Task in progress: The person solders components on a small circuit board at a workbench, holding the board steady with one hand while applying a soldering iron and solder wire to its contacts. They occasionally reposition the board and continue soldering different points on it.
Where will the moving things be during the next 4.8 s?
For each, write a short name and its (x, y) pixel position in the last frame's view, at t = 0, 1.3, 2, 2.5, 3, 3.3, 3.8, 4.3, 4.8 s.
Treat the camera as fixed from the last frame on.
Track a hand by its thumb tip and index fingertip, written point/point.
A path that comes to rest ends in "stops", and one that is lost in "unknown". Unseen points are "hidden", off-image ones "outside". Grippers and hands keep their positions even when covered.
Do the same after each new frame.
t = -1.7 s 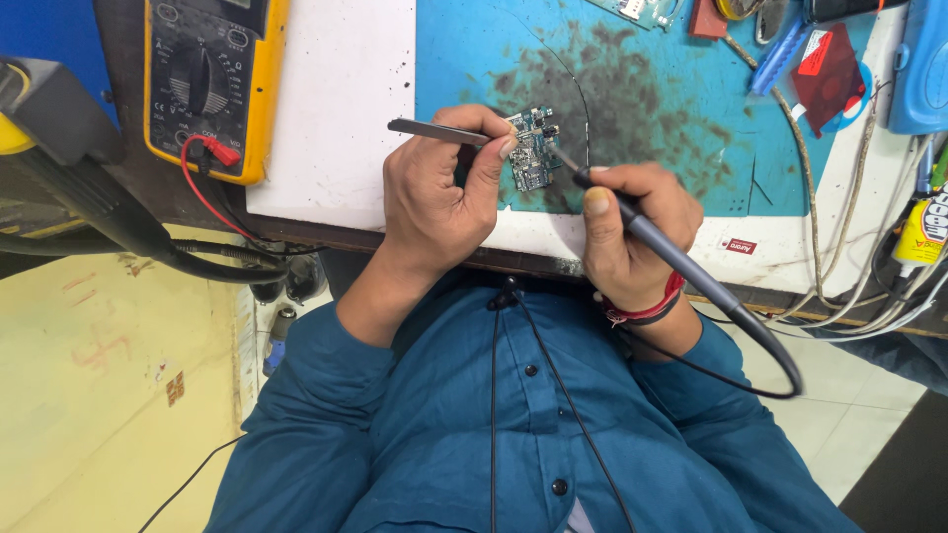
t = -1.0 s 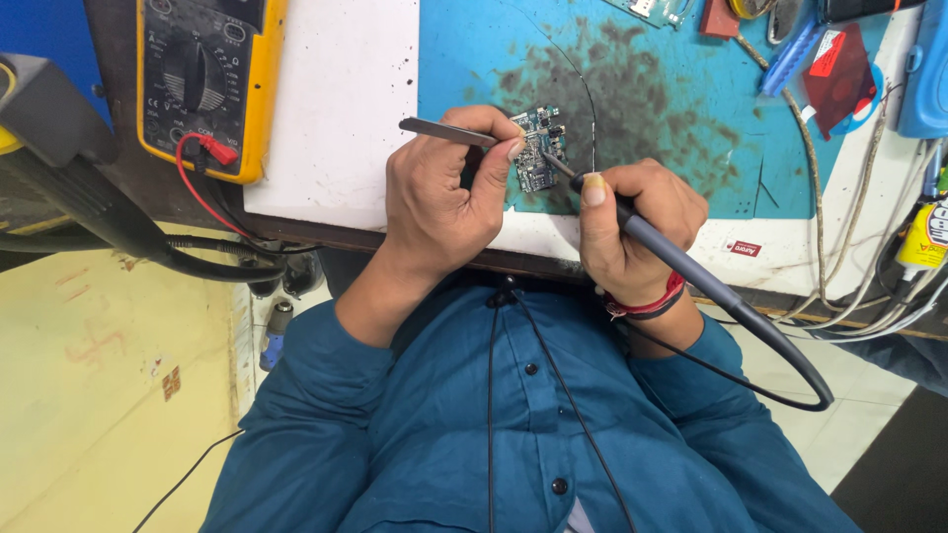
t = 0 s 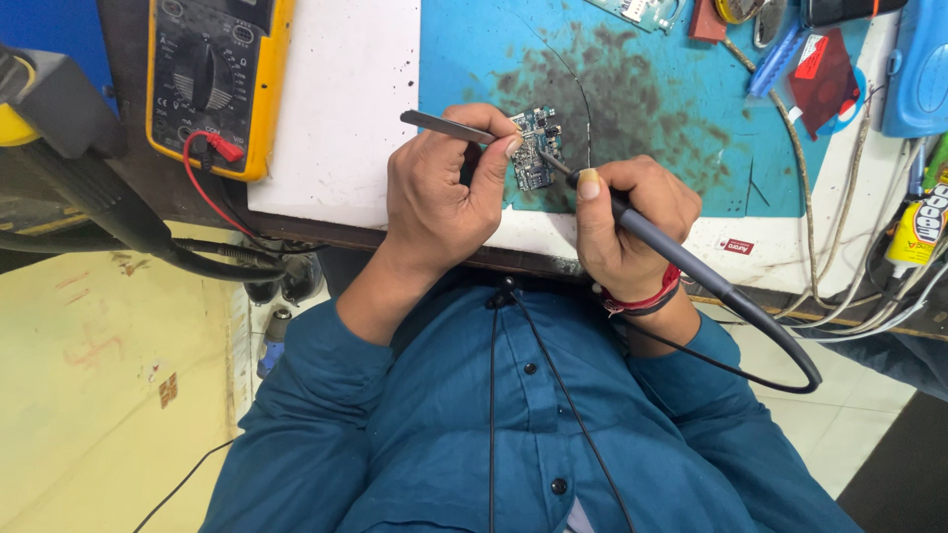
grey soldering iron: (665, 247) (665, 247) (664, 247) (658, 245) (658, 247) (656, 246) (584, 197) (568, 202) (660, 229)
metal tweezers: (458, 130) (456, 130) (455, 130) (457, 129) (457, 129) (457, 129) (441, 117) (440, 104) (447, 116)
left hand: (514, 135)/(505, 132) (512, 135)/(503, 133) (513, 134)/(504, 132) (515, 134)/(506, 132) (514, 134)/(504, 132) (514, 134)/(505, 132) (502, 122)/(493, 118) (499, 109)/(489, 104) (506, 123)/(496, 118)
right hand: (585, 170)/(598, 187) (585, 168)/(597, 184) (582, 171)/(595, 185) (577, 169)/(590, 183) (576, 170)/(588, 182) (575, 172)/(587, 183) (527, 173)/(567, 121) (564, 161)/(547, 113) (596, 168)/(599, 145)

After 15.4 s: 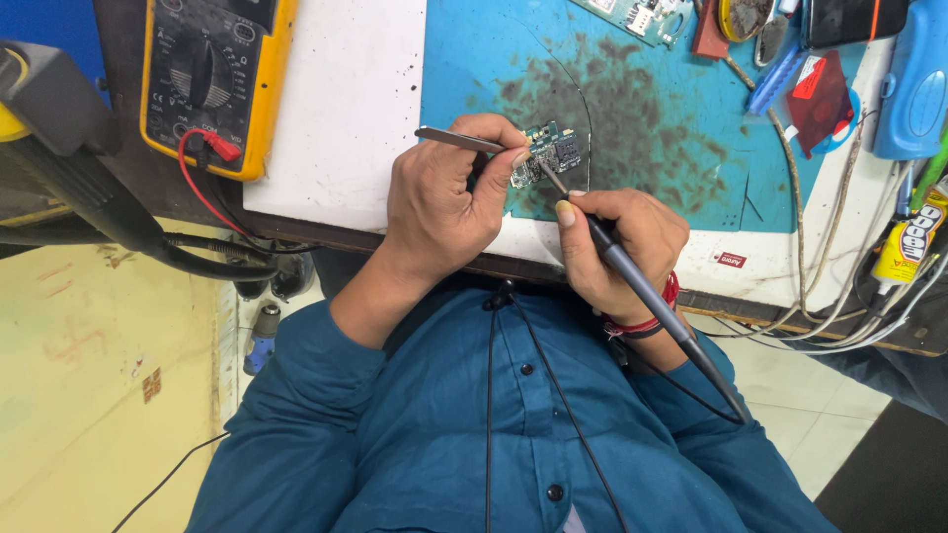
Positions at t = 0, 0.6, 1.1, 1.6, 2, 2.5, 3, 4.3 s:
grey soldering iron: (635, 281) (637, 278) (634, 280) (635, 280) (635, 280) (593, 258) (591, 237) (658, 258)
metal tweezers: (470, 142) (470, 142) (469, 145) (469, 145) (469, 143) (445, 132) (463, 134) (464, 140)
left hand: (524, 148)/(510, 142) (524, 147)/(511, 143) (523, 149)/(510, 145) (524, 149)/(511, 144) (524, 150)/(511, 145) (506, 132)/(498, 120) (517, 147)/(508, 141) (516, 143)/(507, 141)
right hand: (563, 203)/(579, 201) (566, 200)/(582, 198) (564, 202)/(581, 199) (566, 204)/(583, 203) (569, 202)/(585, 202) (555, 198)/(565, 178) (554, 187)/(579, 148) (574, 190)/(587, 180)

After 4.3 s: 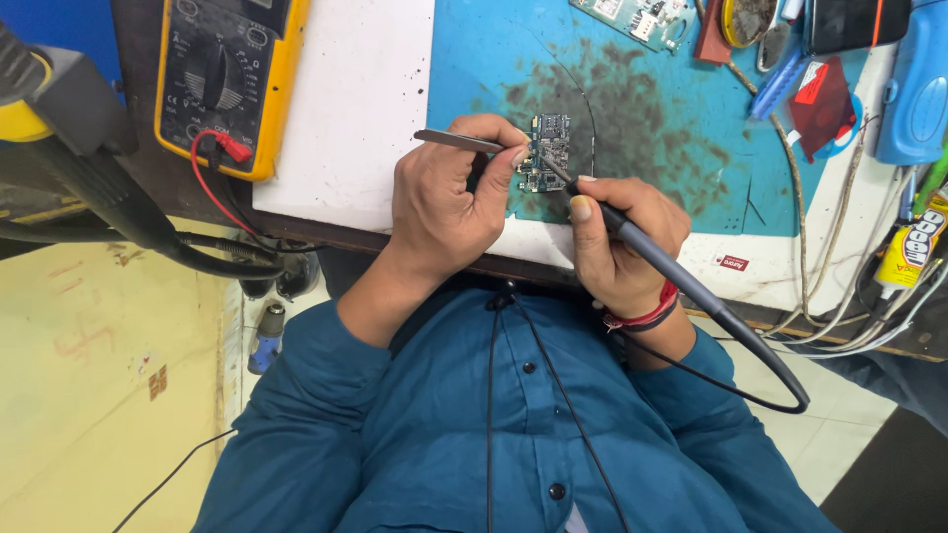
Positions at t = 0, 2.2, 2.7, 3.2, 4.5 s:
small green circuit board: (547, 152) (535, 136) (532, 136) (532, 138) (542, 132)
grey soldering iron: (661, 261) (577, 203) (579, 207) (618, 208) (651, 251)
right hand: (577, 193)/(590, 183) (551, 176)/(564, 136) (540, 178)/(562, 133) (584, 174)/(629, 130) (594, 186)/(604, 185)

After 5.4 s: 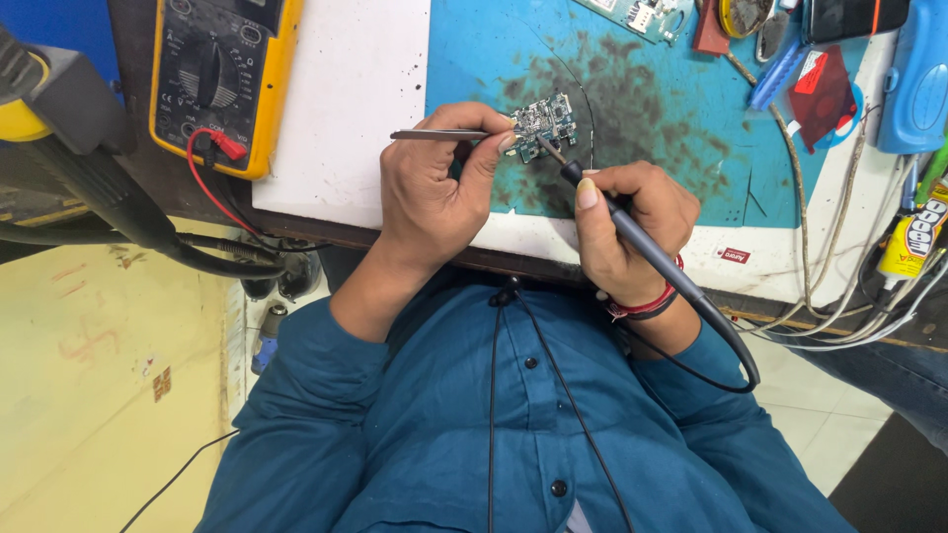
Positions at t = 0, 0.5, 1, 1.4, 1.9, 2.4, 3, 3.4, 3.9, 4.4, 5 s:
grey soldering iron: (646, 246) (621, 219) (607, 200) (642, 242) (659, 248) stops
right hand: (584, 180)/(595, 184) (587, 166)/(596, 142) (567, 178)/(613, 120) (587, 180)/(608, 167) (585, 188)/(594, 185) stops

